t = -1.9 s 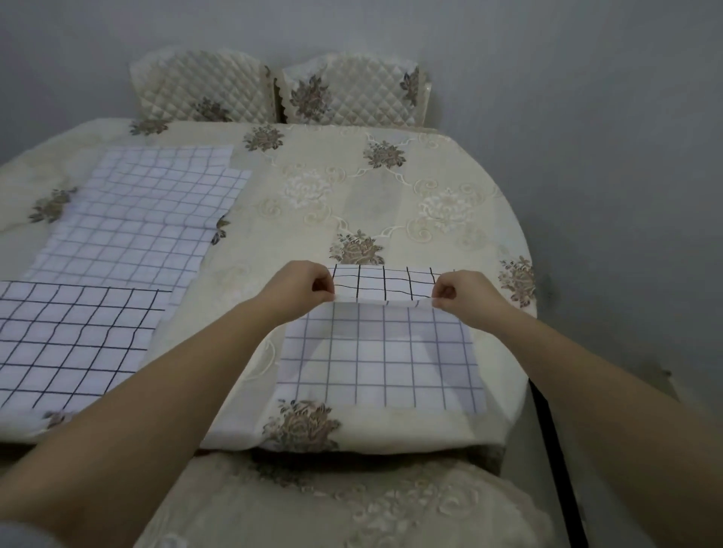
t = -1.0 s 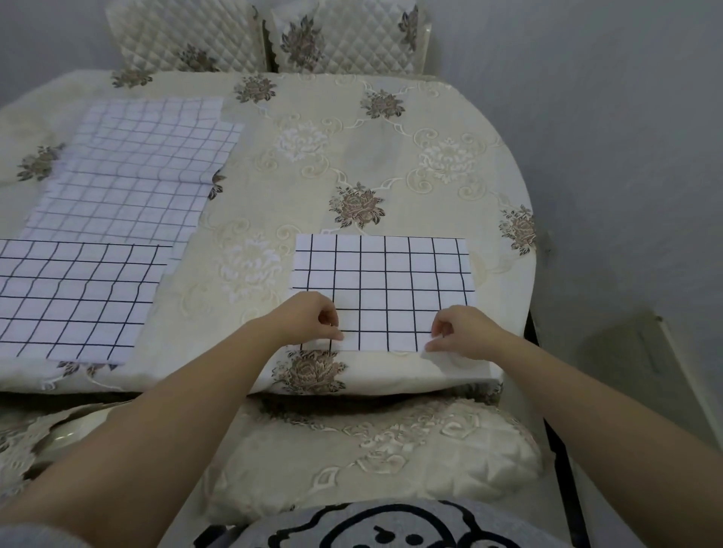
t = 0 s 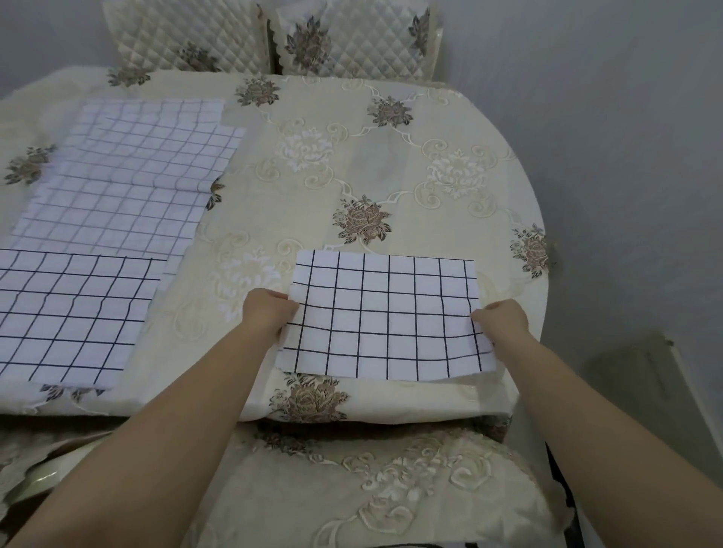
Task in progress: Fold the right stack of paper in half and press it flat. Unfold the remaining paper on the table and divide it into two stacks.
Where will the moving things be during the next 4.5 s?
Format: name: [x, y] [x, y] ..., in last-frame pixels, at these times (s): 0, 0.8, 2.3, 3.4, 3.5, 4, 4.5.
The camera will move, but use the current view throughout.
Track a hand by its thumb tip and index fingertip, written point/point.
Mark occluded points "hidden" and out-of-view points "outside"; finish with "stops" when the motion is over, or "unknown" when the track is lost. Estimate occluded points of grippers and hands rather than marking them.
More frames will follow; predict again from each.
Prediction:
white grid-patterned sheet: [386, 313] [358, 318] stops
left hand: [296, 311]/[294, 309] [263, 314]/[262, 315] [323, 294]/[288, 243] [322, 360]/[294, 299] [330, 337]/[294, 292] [377, 285]/[397, 293] [570, 319]/[586, 329]
right hand: [479, 318]/[481, 323] [452, 317]/[455, 313] [396, 299]/[421, 257] [397, 369]/[411, 307] [392, 360]/[409, 304] [474, 302]/[466, 300] [677, 383]/[659, 380]

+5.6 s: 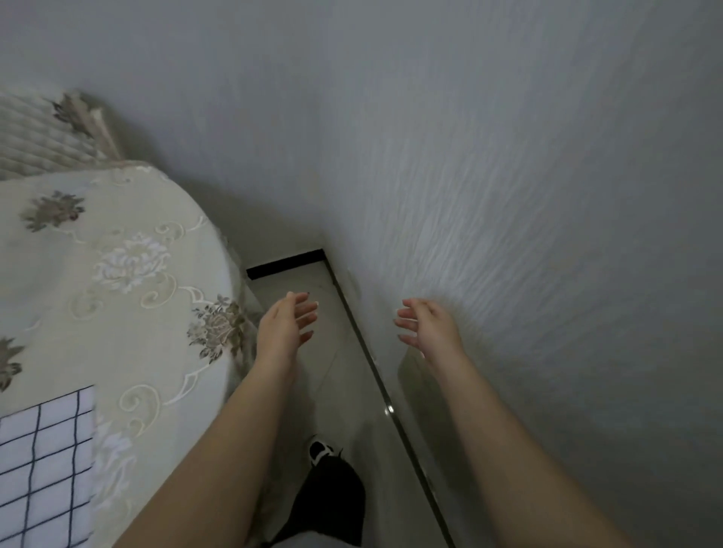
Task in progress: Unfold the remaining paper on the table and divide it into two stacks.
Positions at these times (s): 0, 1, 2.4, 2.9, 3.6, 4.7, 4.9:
left hand: [289, 294]/[311, 297] [111, 207]/[124, 203] outside outside outside outside [9, 233]/outside
right hand: [409, 303]/[401, 305] [199, 169]/[192, 174] outside outside outside outside [8, 230]/outside

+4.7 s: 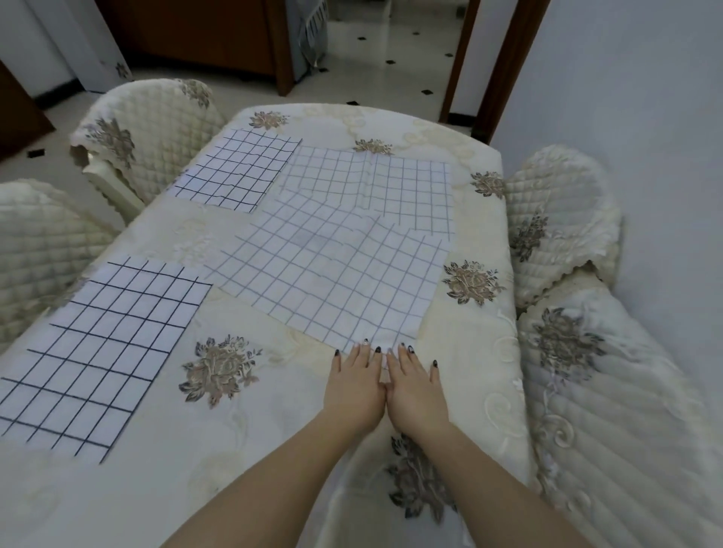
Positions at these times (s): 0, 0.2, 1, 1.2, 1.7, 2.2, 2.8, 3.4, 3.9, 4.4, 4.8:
white grid-patterned sheet: [328, 269] [326, 299] [354, 377] [353, 372] [341, 364] [332, 374] [326, 383] [337, 369] [348, 386] [366, 425] [361, 430]
left hand: [385, 375]/[377, 342] [391, 411]/[384, 370] [449, 484]/[435, 427] [376, 429]/[370, 379] [303, 425]/[300, 383] [306, 444]/[300, 399] [301, 468]/[298, 412] [255, 491]/[269, 456] [277, 460]/[296, 443] [298, 507]/[312, 484] [262, 459]/[253, 422]
right hand: [387, 375]/[391, 343] [398, 411]/[402, 373] [463, 467]/[480, 428] [417, 449]/[436, 405] [328, 448]/[362, 410] [337, 470]/[372, 423] [349, 494]/[352, 452] [383, 500]/[390, 465] outside/[388, 522] outside [337, 467]/[343, 439]

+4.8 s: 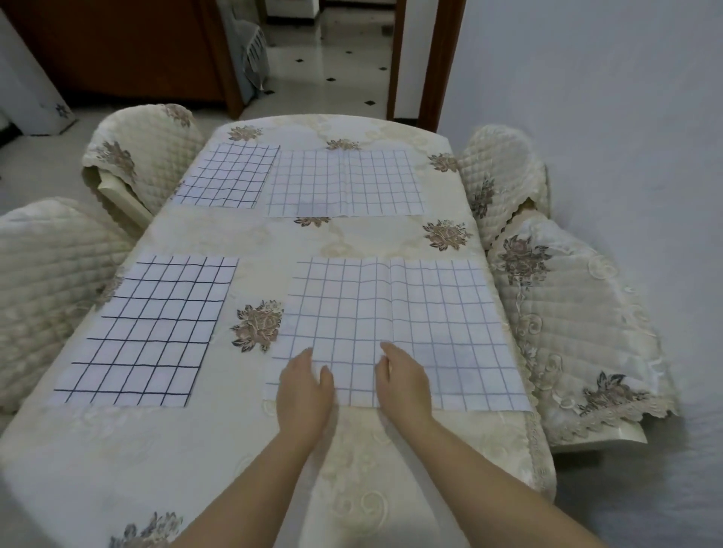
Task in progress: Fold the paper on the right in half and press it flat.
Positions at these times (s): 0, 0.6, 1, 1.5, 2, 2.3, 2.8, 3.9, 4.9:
white grid-patterned sheet: [393, 329] [387, 329] [394, 325] [411, 323] [444, 330] [454, 334] [456, 334] [429, 323] [427, 332]
left hand: [323, 365]/[307, 346] [271, 387]/[265, 365] [300, 369]/[312, 356] [350, 332]/[347, 324] [398, 345]/[396, 335] [407, 351]/[401, 340] [406, 352]/[398, 347] [382, 301]/[378, 299] [446, 282]/[445, 279]
right hand: [383, 354]/[380, 343] [277, 380]/[279, 371] [291, 341]/[295, 352] [395, 321]/[391, 326] [498, 352]/[493, 355] [518, 366]/[517, 364] [527, 369]/[523, 372] [491, 311]/[487, 312] [485, 285]/[476, 285]

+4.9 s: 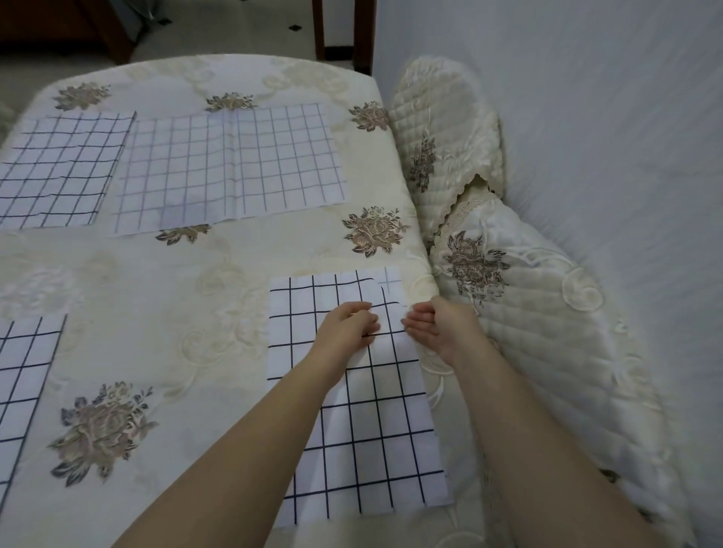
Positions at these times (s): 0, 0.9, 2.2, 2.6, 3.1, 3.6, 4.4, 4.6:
white grid-patterned sheet: [352, 390] [353, 387] [352, 392] [349, 399] [350, 410] [359, 399] stops
left hand: [371, 317]/[372, 308] [353, 318]/[357, 309] [255, 345]/[263, 336] [250, 399]/[252, 397] [249, 446]/[253, 446] [286, 423]/[281, 426] [275, 418]/[274, 404] [264, 428]/[268, 413]
right hand: [428, 308]/[414, 312] [405, 282]/[394, 279] [412, 337]/[415, 336] [417, 380]/[422, 381] [418, 410]/[433, 399] [435, 408]/[434, 403] [435, 408]/[438, 414] [443, 412]/[445, 413]

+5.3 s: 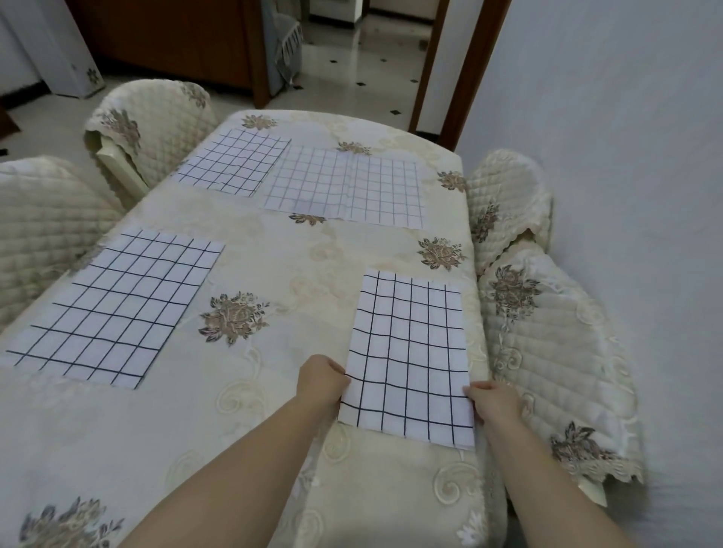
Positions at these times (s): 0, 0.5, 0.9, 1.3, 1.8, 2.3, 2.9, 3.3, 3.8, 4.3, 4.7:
left hand: [346, 383]/[348, 381] [327, 372]/[336, 378] [364, 381]/[371, 383] [362, 397]/[368, 377] [372, 333]/[371, 311] [379, 308]/[380, 285] [374, 315]/[376, 286] [385, 331]/[383, 292] [371, 394]/[377, 322] [385, 396]/[379, 329] [369, 420]/[370, 356]
right hand: [457, 391]/[464, 389] [485, 394]/[478, 396] [400, 384]/[396, 364] [406, 400]/[414, 367] [421, 357]/[433, 329] [381, 308]/[387, 284] [423, 316]/[438, 286] [407, 327]/[420, 301] [387, 386]/[400, 331] [413, 386]/[428, 342] [412, 413]/[420, 375]

